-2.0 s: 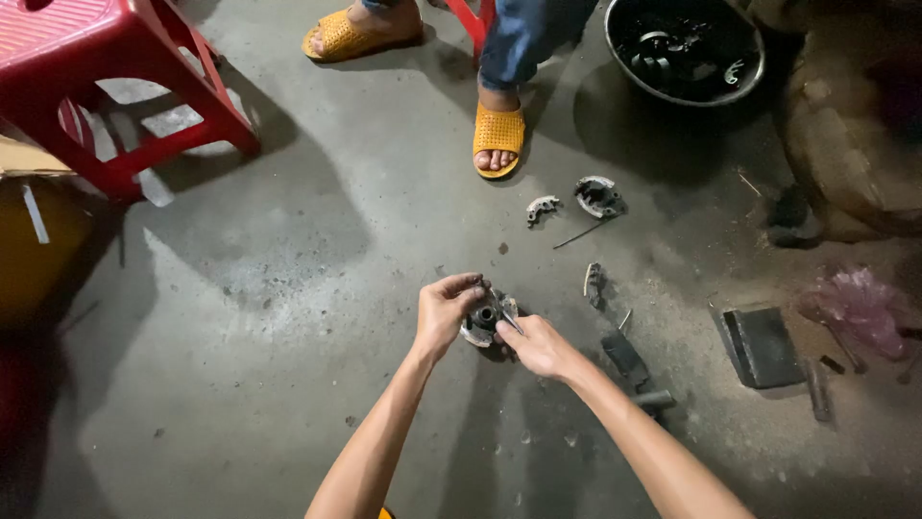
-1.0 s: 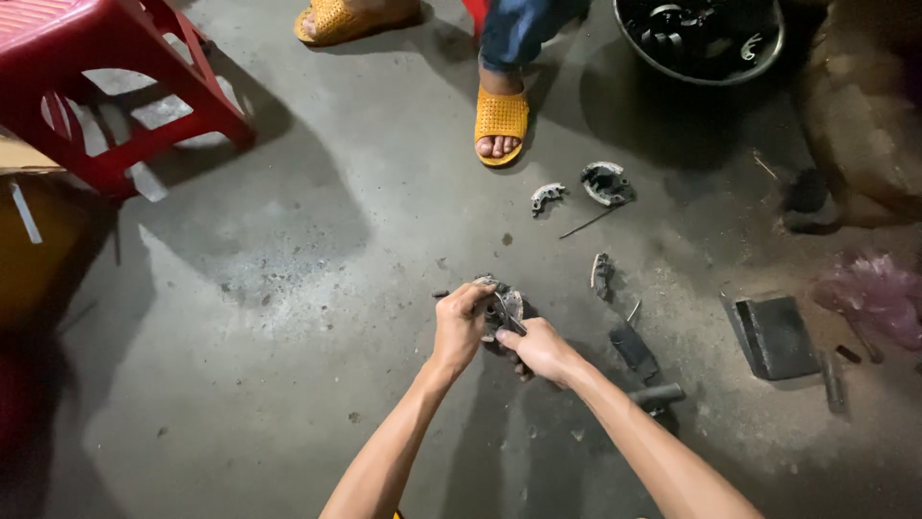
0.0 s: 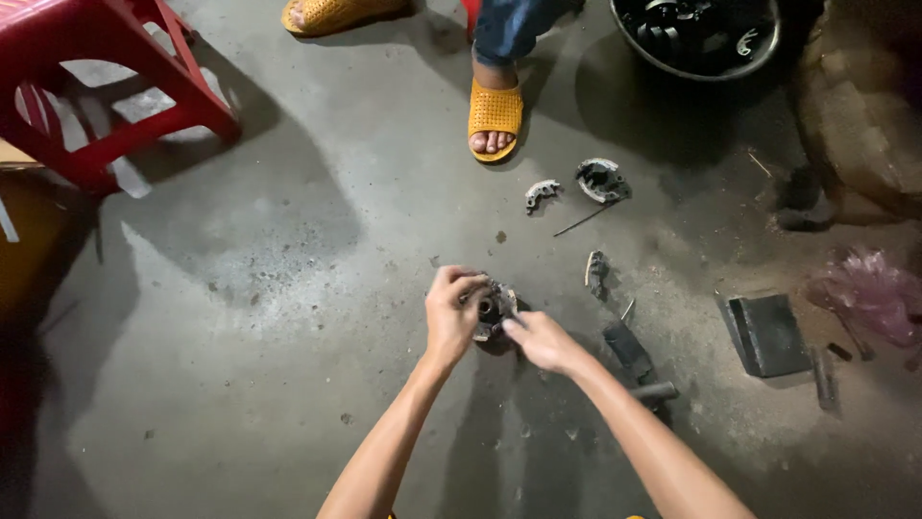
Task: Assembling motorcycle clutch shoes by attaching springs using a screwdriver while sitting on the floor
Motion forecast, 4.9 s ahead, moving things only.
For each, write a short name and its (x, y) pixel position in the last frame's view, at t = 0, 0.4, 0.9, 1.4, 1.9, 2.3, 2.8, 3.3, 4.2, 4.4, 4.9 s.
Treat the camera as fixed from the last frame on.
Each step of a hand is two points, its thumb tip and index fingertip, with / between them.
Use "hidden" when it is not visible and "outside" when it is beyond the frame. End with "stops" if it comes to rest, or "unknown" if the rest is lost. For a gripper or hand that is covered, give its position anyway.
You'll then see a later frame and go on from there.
metal pliers: (509, 308) (529, 275) (524, 272) (519, 282) (530, 283) (532, 265) (489, 229) (480, 223) (505, 256) (500, 246) (527, 260)
left hand: (484, 289)/(487, 282) (485, 300)/(487, 294) (498, 310)/(499, 300) (495, 307)/(502, 288) (492, 327)/(494, 322) (495, 344)/(495, 335) (502, 336)/(499, 336) (501, 333)/(499, 330) (500, 333)/(504, 328) (496, 340)/(497, 334) (502, 343)/(501, 335)
right hand: (507, 328)/(511, 337) (499, 305)/(506, 305) (514, 291)/(513, 295) (515, 304)/(516, 307) (538, 318)/(539, 320) (542, 312)/(543, 302) (527, 302)/(531, 312) (528, 304)/(531, 314) (520, 326)/(519, 318) (549, 301)/(537, 304) (573, 317)/(578, 334)

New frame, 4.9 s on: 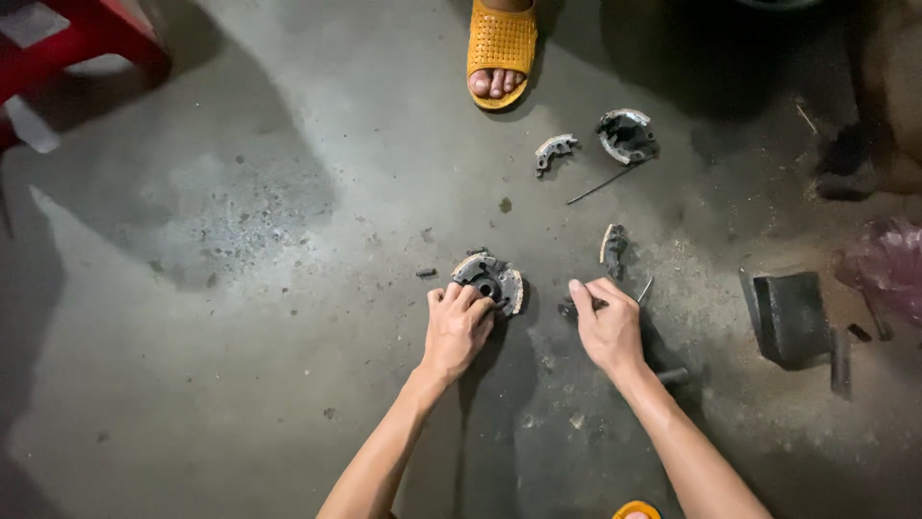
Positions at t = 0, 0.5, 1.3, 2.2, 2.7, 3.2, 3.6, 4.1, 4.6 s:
round clutch assembly with shoes: (487, 287) (487, 287) (486, 286) (495, 294) (491, 310) (504, 315) stops
metal pliers: (579, 306) (519, 303) (511, 292) (566, 292) (581, 300) stops
small dark spring: (477, 251) (477, 251) (477, 251) (477, 251) (477, 251) (477, 251) (487, 274) (500, 303) (495, 308)
left hand: (494, 315)/(492, 307) (498, 313)/(492, 310) (494, 311)/(492, 311) (492, 336)/(492, 263) (489, 351)/(469, 281) (513, 381)/(473, 332) (465, 251)/(470, 245) (501, 308)/(491, 310) (490, 325)/(485, 317)
right hand: (575, 288)/(579, 305) (518, 286)/(519, 303) (509, 289)/(513, 303) (525, 294)/(533, 284) (503, 291)/(522, 265) (510, 261)/(528, 255) (560, 274)/(563, 266) (505, 318)/(502, 297) (504, 312)/(500, 294)

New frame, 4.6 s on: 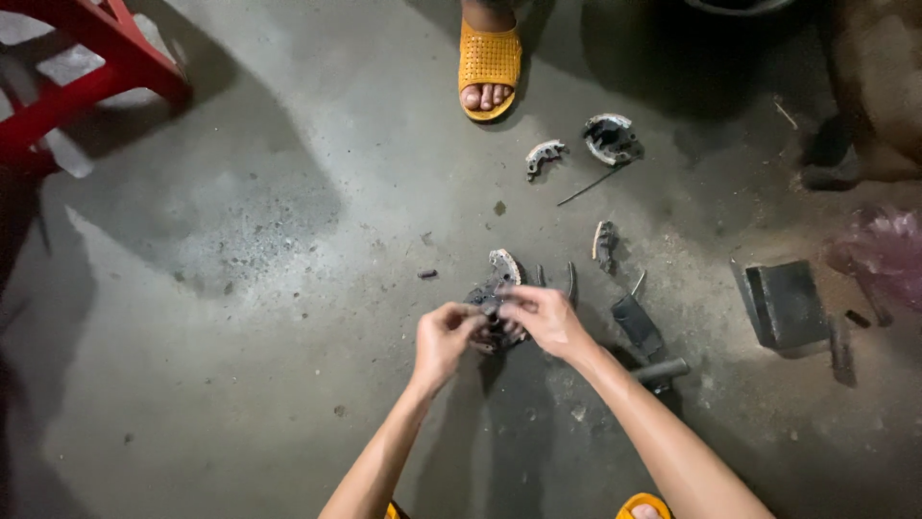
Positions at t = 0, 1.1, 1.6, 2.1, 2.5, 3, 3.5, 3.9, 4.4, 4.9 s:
small dark spring: (491, 306) (527, 259) stops
left hand: (488, 323)/(483, 315) (468, 347)/(466, 342) (468, 351)/(467, 351) (478, 288)/(486, 274) (471, 346)/(478, 340) (475, 332)/(475, 322) (458, 307)/(457, 302) (459, 309)/(456, 299) (460, 309)/(460, 297) (471, 307)/(469, 291)
right hand: (501, 310)/(498, 294) (530, 320)/(531, 315) (540, 304)/(540, 301) (512, 312)/(519, 292) (498, 304)/(519, 291) (502, 307)/(522, 297) (521, 328)/(532, 334) (535, 289)/(538, 278) (505, 290)/(508, 270) (559, 316)/(579, 319)

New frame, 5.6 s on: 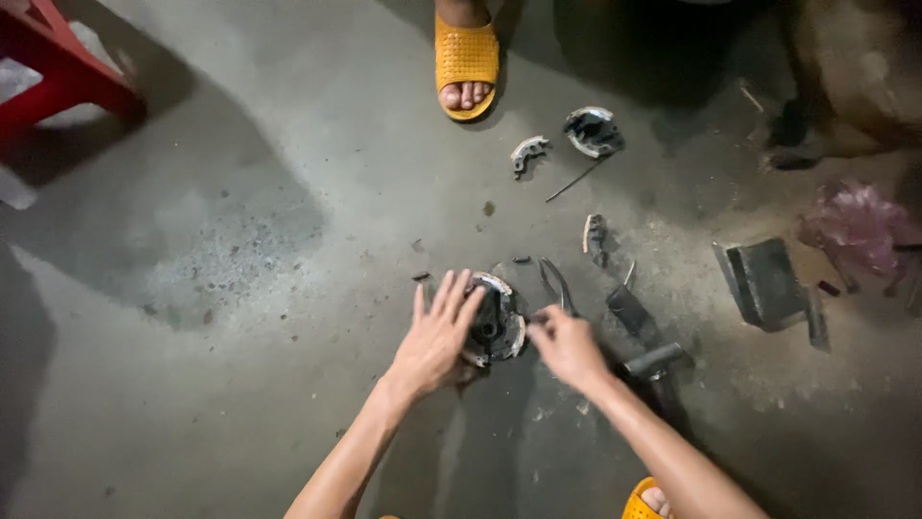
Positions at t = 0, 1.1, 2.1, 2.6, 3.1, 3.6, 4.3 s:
round clutch assembly with shoes: (491, 323) (486, 315) (490, 305) stops
small dark spring: (421, 277) (421, 277) (457, 292) (475, 300) (472, 298) hidden hidden
left hand: (462, 355)/(480, 290) (502, 354)/(457, 292) (424, 289)/(423, 276) (482, 312)/(474, 302) (471, 305)/(471, 301) (470, 279)/(463, 270) (445, 295)/(447, 271)
right hand: (533, 332)/(537, 324) (515, 297)/(538, 288) (605, 222)/(610, 228) (491, 306)/(483, 301) (507, 283)/(494, 266) (513, 252)/(506, 247) (535, 250)/(542, 245)

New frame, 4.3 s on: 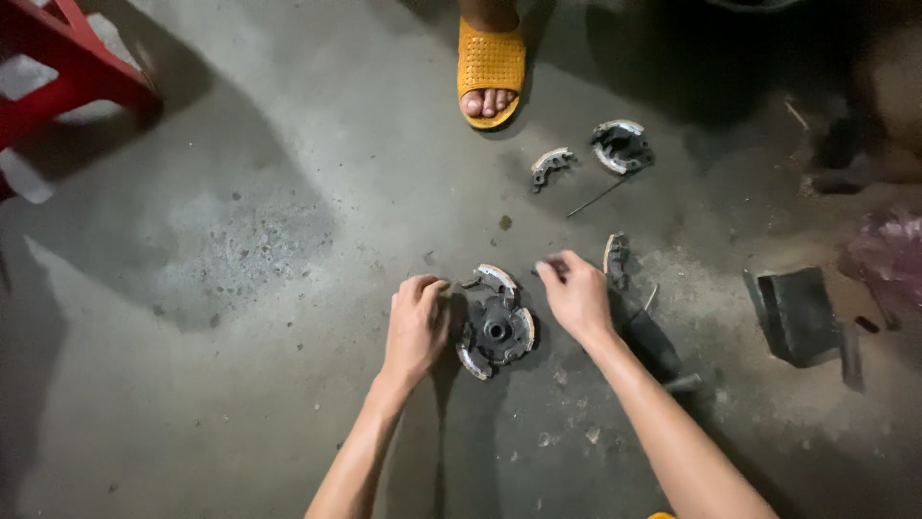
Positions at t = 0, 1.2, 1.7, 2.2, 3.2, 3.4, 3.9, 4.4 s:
round clutch assembly with shoes: (496, 326) (476, 325) (478, 323) (488, 328) (491, 323) (487, 320) (487, 321) (494, 327)
small dark spring: (532, 274) (532, 274) (524, 273) (529, 290) (515, 303) (510, 300) (498, 294) (484, 287)
left hand: (445, 312)/(448, 288) (495, 357)/(438, 318) (498, 356)/(434, 320) (477, 330)/(463, 296) (472, 320)/(471, 309) (471, 299)/(468, 287) (475, 301)/(473, 286) (490, 304)/(488, 297)
right hand: (539, 269)/(547, 264) (470, 304)/(492, 291) (536, 265)/(539, 255) (531, 290)/(530, 275) (522, 304)/(518, 294) (526, 299)/(524, 290) (524, 293)/(517, 283) (493, 292)/(493, 281)

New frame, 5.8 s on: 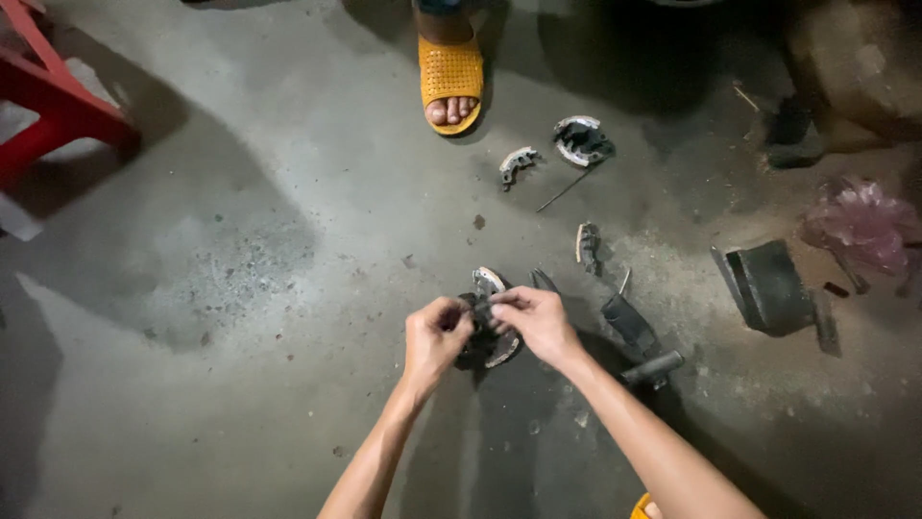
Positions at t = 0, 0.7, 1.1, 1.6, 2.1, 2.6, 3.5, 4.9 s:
left hand: (469, 319)/(468, 313) (465, 304)/(465, 292) (448, 344)/(418, 320) (496, 375)/(437, 315) (499, 378)/(451, 313) stops
right hand: (493, 312)/(493, 299) (497, 306)/(502, 286) (501, 296)/(494, 278) (502, 303)/(498, 280) (514, 315)/(515, 305) (520, 319)/(521, 304) (513, 343)/(514, 337) (508, 337)/(509, 341)

